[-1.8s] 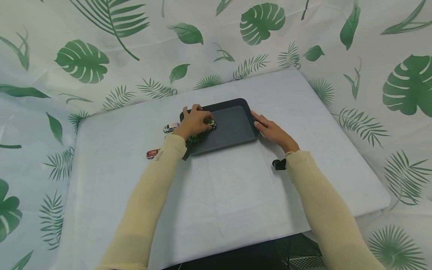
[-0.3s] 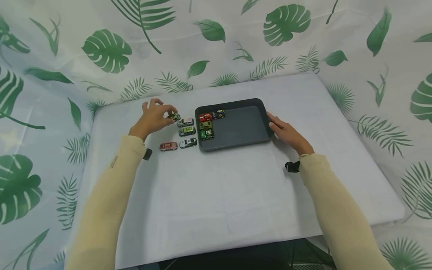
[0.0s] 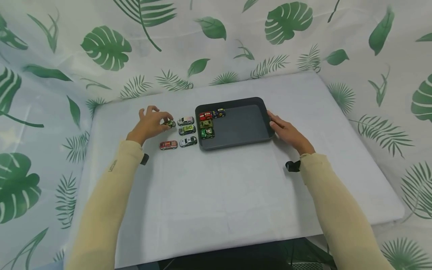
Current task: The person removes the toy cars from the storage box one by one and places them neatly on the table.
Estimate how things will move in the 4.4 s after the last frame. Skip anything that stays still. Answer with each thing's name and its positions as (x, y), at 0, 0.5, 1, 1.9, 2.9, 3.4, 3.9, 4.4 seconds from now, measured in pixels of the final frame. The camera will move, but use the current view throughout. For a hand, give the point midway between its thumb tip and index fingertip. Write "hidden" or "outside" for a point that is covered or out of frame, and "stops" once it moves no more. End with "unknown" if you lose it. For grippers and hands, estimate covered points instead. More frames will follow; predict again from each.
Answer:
green patterned toy race car: (169, 124) (168, 132) (169, 131) hidden (167, 138) stops
left hand: (179, 124) (178, 132) (180, 130) (212, 81) (229, 111) (228, 114) (231, 118) (229, 112)

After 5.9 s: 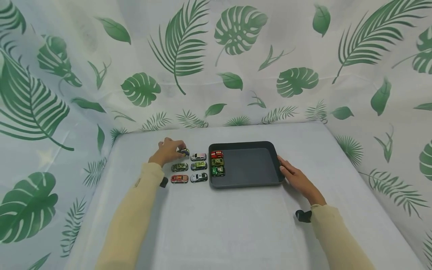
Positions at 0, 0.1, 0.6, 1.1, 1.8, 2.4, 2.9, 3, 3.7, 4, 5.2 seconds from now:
short red toy van: (217, 154) (217, 154) (217, 154) (217, 154) (217, 154) (217, 154) (220, 154) (220, 154) (221, 153) (222, 147) (169, 154)
left hand: (192, 153) (191, 154) (191, 157) (193, 150) (214, 139) (229, 147) (229, 153) (229, 154) (229, 155) (231, 149) (177, 155)

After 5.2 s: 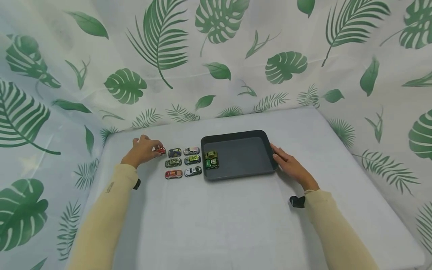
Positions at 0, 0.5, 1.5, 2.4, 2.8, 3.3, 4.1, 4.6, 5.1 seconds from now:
olive green toy car: (211, 154) (211, 154) (211, 154) (213, 155) (213, 155) (213, 149) (173, 148) (158, 160) (158, 165)
left hand: (169, 152) (167, 155) (193, 136) (222, 153) (221, 154) (220, 149) (180, 148) (166, 159) (165, 164)

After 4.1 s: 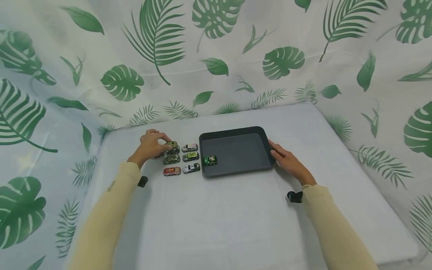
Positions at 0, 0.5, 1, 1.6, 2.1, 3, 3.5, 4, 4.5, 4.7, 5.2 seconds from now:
olive green toy car: (171, 146) (156, 157) (156, 162) stops
bright green and black toy car: (211, 160) (211, 160) (211, 160) (211, 160) (211, 160) (211, 160) (211, 160) (212, 159) (212, 159) (212, 157) (214, 151)
left hand: (178, 145) (164, 156) (163, 161) (163, 161) (175, 147) (218, 148) (224, 154) (222, 159) (222, 159) (222, 157) (206, 143)

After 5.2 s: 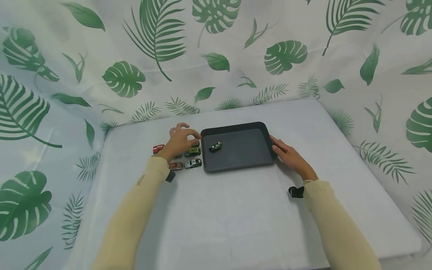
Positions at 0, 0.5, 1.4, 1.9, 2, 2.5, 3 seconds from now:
bright green and black toy car: (215, 147) (217, 145) (208, 139) (181, 141) (174, 143) (155, 160) (154, 167)
left hand: (207, 140) (223, 145) (214, 138) (187, 139) (180, 140) (159, 158) (159, 162)

